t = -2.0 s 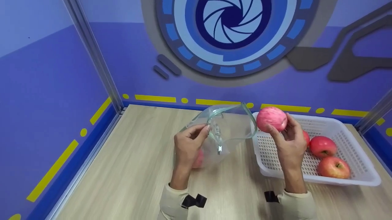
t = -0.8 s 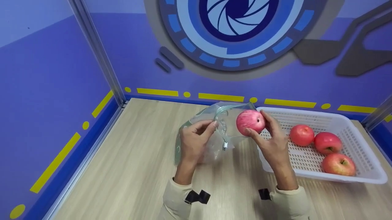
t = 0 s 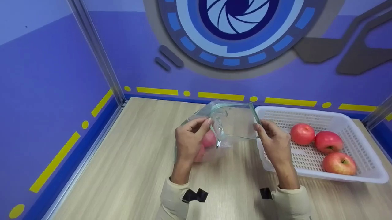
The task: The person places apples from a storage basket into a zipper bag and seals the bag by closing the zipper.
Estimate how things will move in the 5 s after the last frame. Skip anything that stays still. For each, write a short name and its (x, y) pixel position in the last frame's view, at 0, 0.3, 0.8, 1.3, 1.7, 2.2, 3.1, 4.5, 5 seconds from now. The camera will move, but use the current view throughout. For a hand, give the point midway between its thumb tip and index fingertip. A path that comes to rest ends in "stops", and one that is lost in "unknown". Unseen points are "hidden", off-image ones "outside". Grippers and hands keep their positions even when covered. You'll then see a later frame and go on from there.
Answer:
right hand: (258, 127) (263, 126) (266, 124) (281, 122) (290, 121) (312, 124) (309, 130) (302, 136) (305, 131)

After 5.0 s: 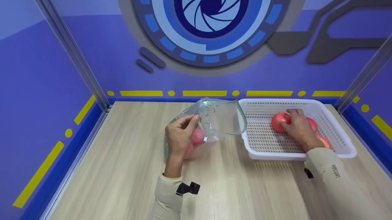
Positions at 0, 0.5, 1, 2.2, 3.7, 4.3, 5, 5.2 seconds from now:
orange-red apple: (282, 122) (279, 124) (278, 124) (242, 109) (198, 140) stops
right hand: (284, 119) (281, 122) (278, 122) (247, 110) (232, 116) (247, 114) (287, 110) (294, 111)

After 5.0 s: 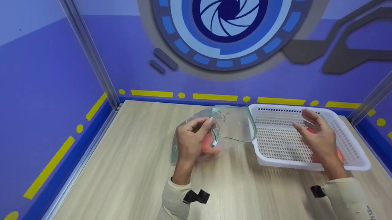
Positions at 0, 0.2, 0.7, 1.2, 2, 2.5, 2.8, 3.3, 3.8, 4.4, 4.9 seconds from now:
deep red apple: (311, 133) (311, 133) (311, 133) (311, 133) (311, 137) (309, 137) (308, 137) (307, 138) (306, 137) (305, 126) (293, 121)
right hand: (300, 120) (307, 121) (320, 123) (320, 128) (317, 134) (314, 136) (311, 136) (310, 136) (309, 135) (308, 124) (298, 119)

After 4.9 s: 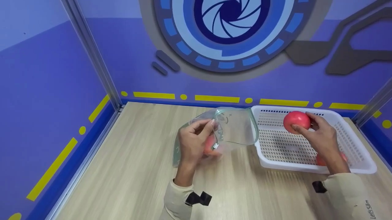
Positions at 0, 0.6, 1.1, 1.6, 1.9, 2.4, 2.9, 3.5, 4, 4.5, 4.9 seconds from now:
clear zipper bag with green trim: (218, 133) (218, 133) (217, 134) (217, 133) (217, 134) (215, 134) (215, 134) (214, 140) (214, 139) (220, 134) (220, 135)
deep red apple: (296, 122) (287, 120) (278, 117) (266, 117) (258, 119) (250, 123) (247, 126) (234, 137) stops
right hand: (301, 121) (291, 120) (283, 118) (272, 118) (263, 121) (254, 125) (250, 127) (250, 130) (249, 142) (257, 123) (258, 124)

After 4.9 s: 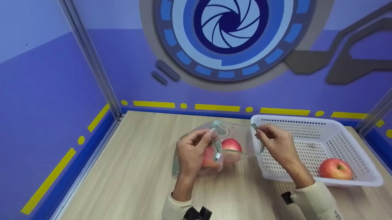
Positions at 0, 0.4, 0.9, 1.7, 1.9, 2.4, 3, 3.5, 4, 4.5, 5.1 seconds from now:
red and yellow apple: (336, 170) (336, 170) (336, 170) (336, 170) (336, 170) (331, 170) (331, 170) (330, 169) (331, 169) (329, 161) (313, 146)
right hand: (259, 134) (263, 137) (294, 139) (337, 155) (337, 157) (329, 161) (327, 165) (330, 164) (329, 163) (332, 155) (316, 140)

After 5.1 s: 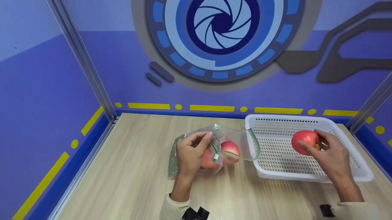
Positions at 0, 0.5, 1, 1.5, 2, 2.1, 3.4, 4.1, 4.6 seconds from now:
clear zipper bag with green trim: (216, 149) (216, 150) (215, 150) (211, 150) (205, 153) (205, 153) (213, 150) (211, 147) (215, 137)
pink streaked apple: hidden hidden hidden hidden hidden hidden hidden (199, 147) (202, 137)
red and yellow apple: (306, 142) (282, 138) (256, 140) (238, 138) (225, 141) (224, 142) (226, 153) (226, 153) (226, 147)
left hand: (213, 137) (213, 137) (214, 137) (213, 137) (211, 137) (210, 136) (205, 139) (212, 155) (201, 135)
right hand: (309, 138) (286, 137) (260, 139) (239, 138) (227, 142) (226, 142) (237, 127) (247, 121) (257, 121)

